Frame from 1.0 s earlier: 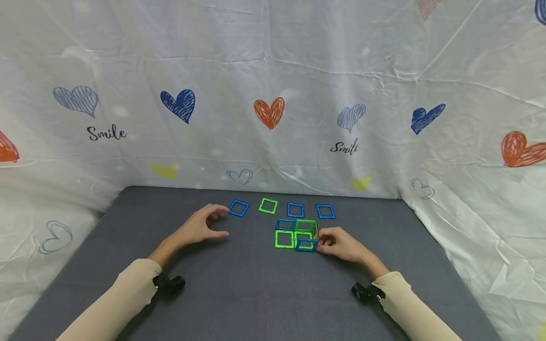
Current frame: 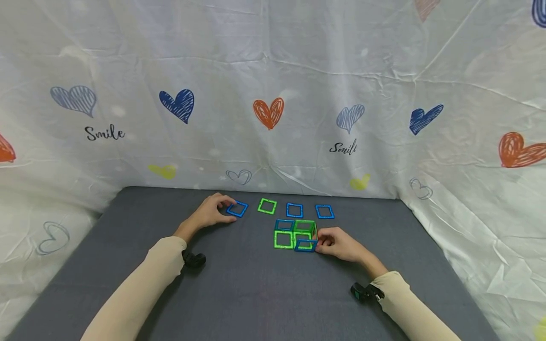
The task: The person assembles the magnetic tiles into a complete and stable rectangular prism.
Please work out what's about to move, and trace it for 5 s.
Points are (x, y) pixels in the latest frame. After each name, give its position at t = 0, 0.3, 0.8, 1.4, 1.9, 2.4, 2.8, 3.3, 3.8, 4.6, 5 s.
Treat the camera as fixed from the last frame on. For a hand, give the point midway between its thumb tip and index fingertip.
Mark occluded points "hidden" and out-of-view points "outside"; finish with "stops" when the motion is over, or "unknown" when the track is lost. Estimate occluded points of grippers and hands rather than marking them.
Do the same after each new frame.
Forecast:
blue square magnetic tile: (238, 208) (237, 209) (236, 210) (232, 210) (228, 215) (224, 216) (226, 217) (233, 223) (238, 225) (245, 235) (249, 238)
left hand: (233, 212) (232, 215) (231, 216) (228, 216) (223, 219) (218, 219) (221, 218) (227, 218) (232, 221) (241, 232) (245, 234)

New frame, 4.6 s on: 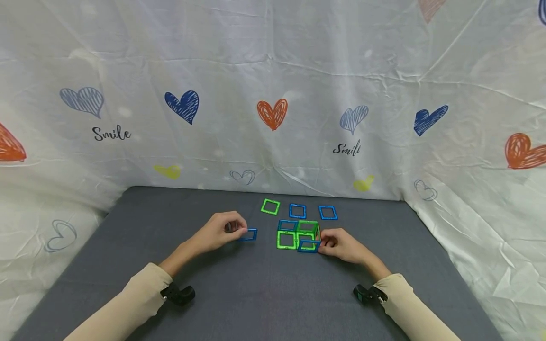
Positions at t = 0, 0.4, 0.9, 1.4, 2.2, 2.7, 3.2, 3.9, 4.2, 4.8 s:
blue square magnetic tile: (248, 235) (252, 238) (261, 240) (269, 245) (283, 247) (286, 245) stops
left hand: (244, 232) (249, 234) (257, 238) (266, 241) (282, 243) (285, 242) (283, 243) stops

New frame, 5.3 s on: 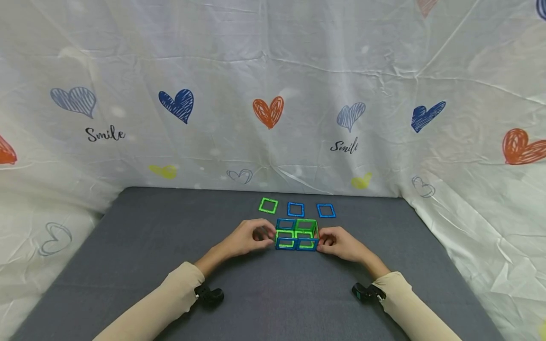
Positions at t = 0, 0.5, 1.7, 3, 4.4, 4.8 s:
green square magnetic tile: (268, 206) (268, 206) (268, 206) (268, 206) (253, 205) (248, 215)
left hand: (272, 240) (254, 232) (259, 213) (264, 212) (249, 210) (244, 209)

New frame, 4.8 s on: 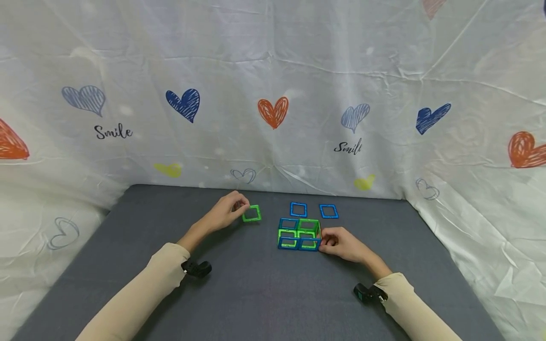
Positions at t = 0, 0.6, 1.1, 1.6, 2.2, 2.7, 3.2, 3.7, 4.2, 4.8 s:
green square magnetic tile: (252, 214) (251, 220) (252, 225) (254, 227) (261, 230) (268, 229) (271, 229) (276, 230) stops
left hand: (247, 208) (247, 216) (248, 221) (251, 224) (259, 225) (266, 224) (269, 226) (274, 227) stops

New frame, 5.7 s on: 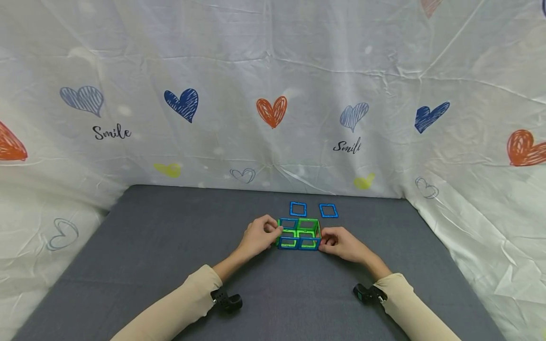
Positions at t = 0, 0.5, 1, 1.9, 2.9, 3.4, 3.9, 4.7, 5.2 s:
right hand: (317, 247) (317, 247) (316, 247) (327, 234) (333, 216) stops

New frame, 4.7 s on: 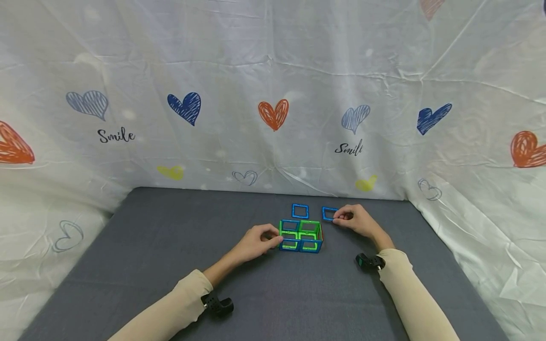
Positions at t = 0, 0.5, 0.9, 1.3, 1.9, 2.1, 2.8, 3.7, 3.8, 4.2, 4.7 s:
blue square magnetic tile: (331, 215) (331, 214) (330, 218) (326, 220) (315, 227) (314, 228) stops
right hand: (332, 221) (335, 222) (333, 226) (329, 230) (317, 237) (316, 238) (315, 240) (314, 239) (315, 237) (324, 224) (321, 219)

